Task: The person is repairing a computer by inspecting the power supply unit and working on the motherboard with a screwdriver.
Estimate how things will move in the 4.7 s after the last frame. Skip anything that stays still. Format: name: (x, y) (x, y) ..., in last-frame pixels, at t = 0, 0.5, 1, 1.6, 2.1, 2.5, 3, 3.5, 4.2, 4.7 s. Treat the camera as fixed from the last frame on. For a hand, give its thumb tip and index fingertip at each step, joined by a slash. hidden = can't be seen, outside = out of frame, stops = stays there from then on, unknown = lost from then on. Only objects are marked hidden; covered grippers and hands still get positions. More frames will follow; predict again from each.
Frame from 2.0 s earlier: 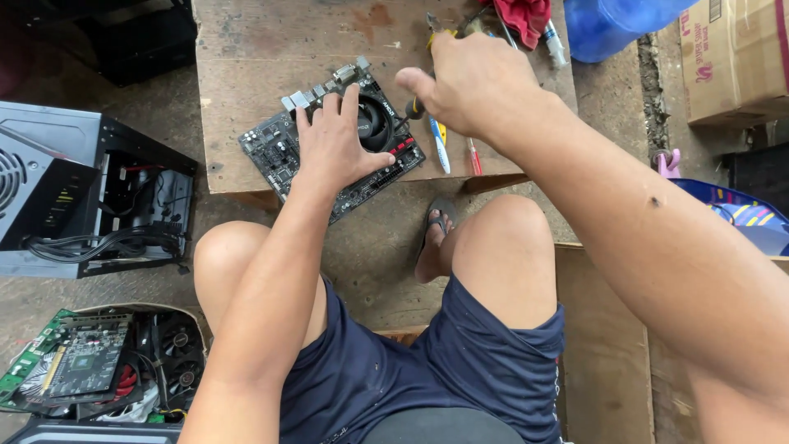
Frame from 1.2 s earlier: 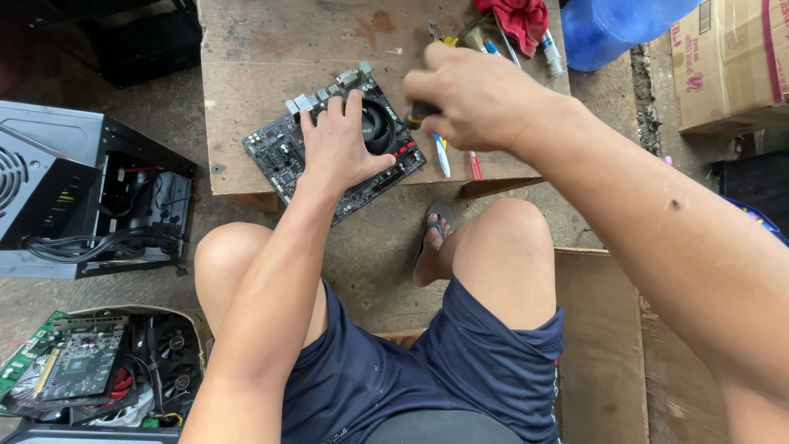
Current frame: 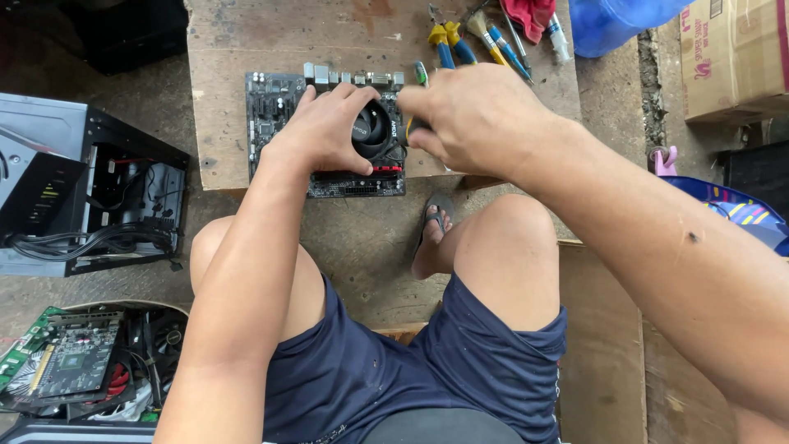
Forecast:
motherboard with black cooler fan: (325, 134) (327, 133) (326, 134) (325, 135) (326, 135) (328, 134) (326, 124) (344, 113) (346, 112) (337, 116)
black and yellow screwdriver: (414, 128) (416, 129) (413, 134) (410, 138) (408, 142) (421, 136) (442, 128) (490, 79) (458, 95) (439, 106)
left hand: (369, 174)/(377, 97) (371, 175)/(362, 90) (370, 176)/(360, 98) (371, 176)/(359, 92) (379, 167)/(355, 92) (378, 166)/(354, 89) (366, 163)/(356, 88) (342, 179)/(378, 103) (370, 176)/(384, 100) (375, 172)/(386, 103)
right hand: (410, 138)/(424, 114) (405, 111)/(458, 128) (394, 118)/(456, 118) (403, 114)/(454, 117) (412, 159)/(411, 133) (426, 158)/(396, 145) (431, 149)/(431, 121) (484, 87)/(525, 38) (436, 114)/(471, 58) (407, 121)/(448, 75)

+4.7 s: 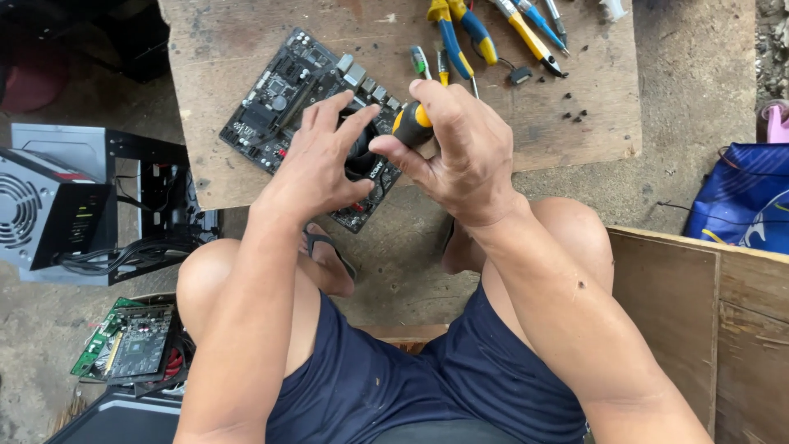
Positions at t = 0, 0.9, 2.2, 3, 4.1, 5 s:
black and yellow screwdriver: (411, 127) (398, 122) (404, 143) (394, 137) hidden (388, 147)
left hand: (369, 187)/(376, 107) (390, 153)/(392, 144) (396, 148)/(390, 145) (389, 149)/(377, 162) (396, 144)/(401, 146) (417, 148)/(385, 156)
right hand: (375, 147)/(418, 89) (367, 138)/(403, 83) (411, 148)/(387, 163) (402, 122)/(389, 123) (315, 127)/(386, 173) (405, 130)/(394, 124)

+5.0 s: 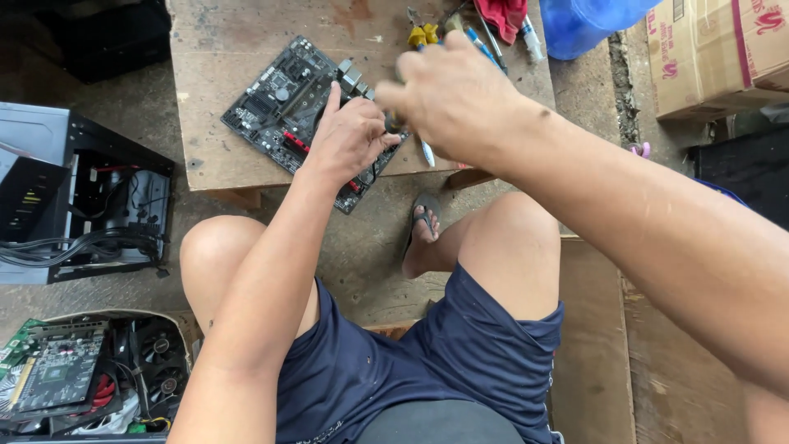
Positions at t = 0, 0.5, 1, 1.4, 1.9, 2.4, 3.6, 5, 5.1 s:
left hand: (399, 142)/(371, 148) (388, 147)/(371, 145) (391, 140)/(397, 123) (393, 140)/(373, 139) (392, 143)/(373, 140) (393, 145)/(380, 134) (389, 139)/(378, 135) (393, 142)/(378, 143) (387, 140)/(387, 127)
right hand: (410, 107)/(401, 102) (410, 116)/(395, 122) (412, 111)/(387, 116) (414, 118)/(399, 103) (414, 117)/(392, 120) (408, 132)/(386, 105) (405, 118)/(378, 111) (399, 129)/(380, 109) (362, 104)/(412, 79)

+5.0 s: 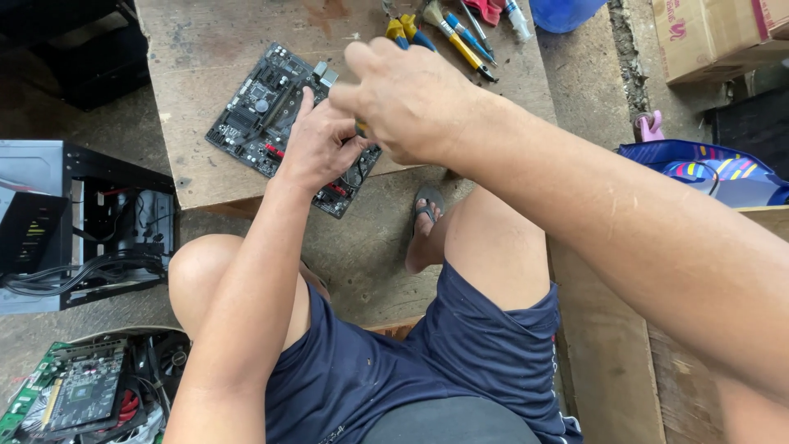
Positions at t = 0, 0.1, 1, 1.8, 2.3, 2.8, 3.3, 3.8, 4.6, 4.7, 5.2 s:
left hand: (379, 140)/(365, 141) (374, 137)/(372, 124) (378, 142)/(379, 137) (376, 132)/(353, 143) (374, 133)/(365, 135) (366, 137)/(372, 139) (383, 142)/(364, 141) (384, 141)/(377, 135) (379, 125)/(364, 138) (382, 129)/(372, 132) (384, 134)/(364, 143)
right hand: (378, 127)/(356, 108) (337, 105)/(389, 73) (348, 110)/(382, 67) (362, 136)/(357, 101) (336, 121)/(372, 91) (351, 104)/(390, 80) (365, 109)/(400, 107) (355, 118)/(369, 100) (332, 96)/(363, 64) (336, 85)/(398, 93) (332, 95)/(395, 92)

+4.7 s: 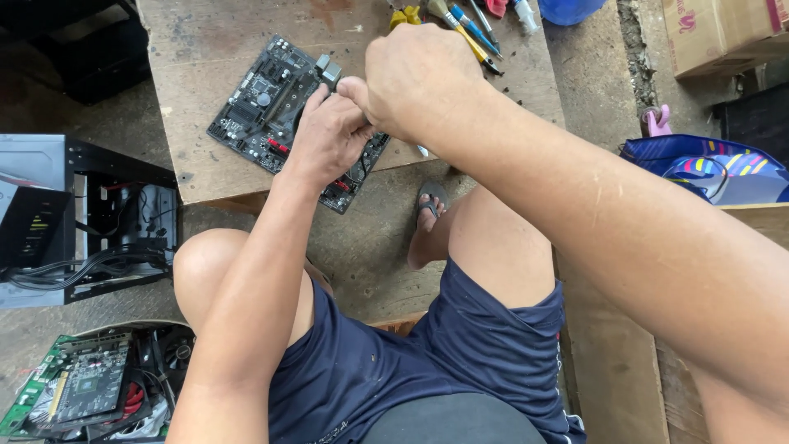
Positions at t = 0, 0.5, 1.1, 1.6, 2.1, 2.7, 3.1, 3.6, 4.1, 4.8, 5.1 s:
left hand: (384, 124)/(373, 127) (386, 130)/(365, 138) (391, 130)/(358, 142) (373, 136)/(354, 140) (371, 148)/(378, 137) (372, 116)/(369, 113) (368, 129)/(358, 134) (364, 130)/(351, 139) (364, 122)/(347, 132) (363, 103)/(349, 77) (363, 120)/(350, 126)
right hand: (336, 79)/(399, 87) (332, 90)/(397, 87) (363, 121)/(374, 103) (366, 138)/(363, 101) (353, 124)/(351, 83) (335, 100)/(369, 76) (367, 116)/(338, 85) (384, 129)/(352, 123) (384, 129)/(343, 103) (366, 100)/(368, 86) (354, 132)/(350, 91)

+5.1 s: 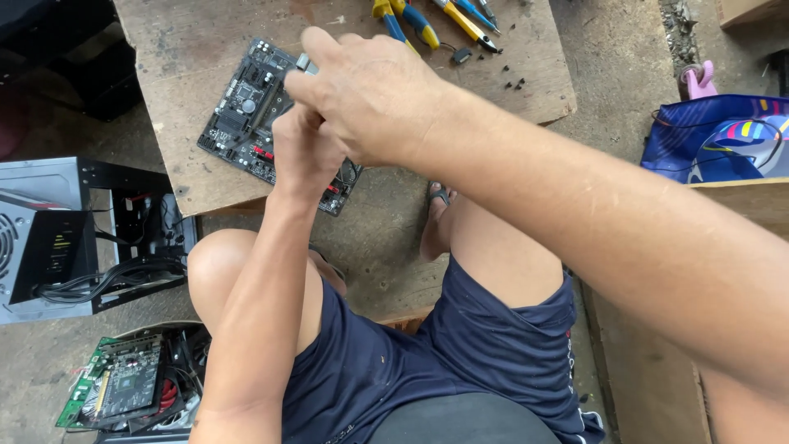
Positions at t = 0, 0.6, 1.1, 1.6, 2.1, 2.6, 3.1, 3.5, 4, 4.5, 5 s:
motherboard with black cooler fan: (287, 127) (286, 126) (284, 127) (287, 124) (287, 123) (301, 118) (302, 116) (286, 121) (302, 138) (292, 151) (289, 150)
black and yellow screwdriver: hidden hidden hidden hidden hidden (457, 117) (446, 125) (457, 119) (462, 115) (348, 142) (306, 126)
left hand: (342, 120)/(326, 128) (348, 116)/(330, 103) (353, 116)/(339, 98) (345, 108)/(324, 107) (364, 146)/(288, 87) (314, 179)/(313, 100) (326, 157)/(275, 96) (301, 163)/(256, 96) (303, 192)/(290, 119) (292, 197)/(291, 125) (310, 186)/(318, 144)
right hand: (327, 136)/(317, 94) (342, 92)/(349, 104) (302, 101)/(346, 80) (338, 96)/(341, 85) (330, 112)/(341, 75) (472, 123)/(491, 107) (441, 128)/(461, 107) (453, 124)/(473, 102) (468, 116)/(489, 96) (352, 156)/(357, 111) (303, 140)/(289, 93)

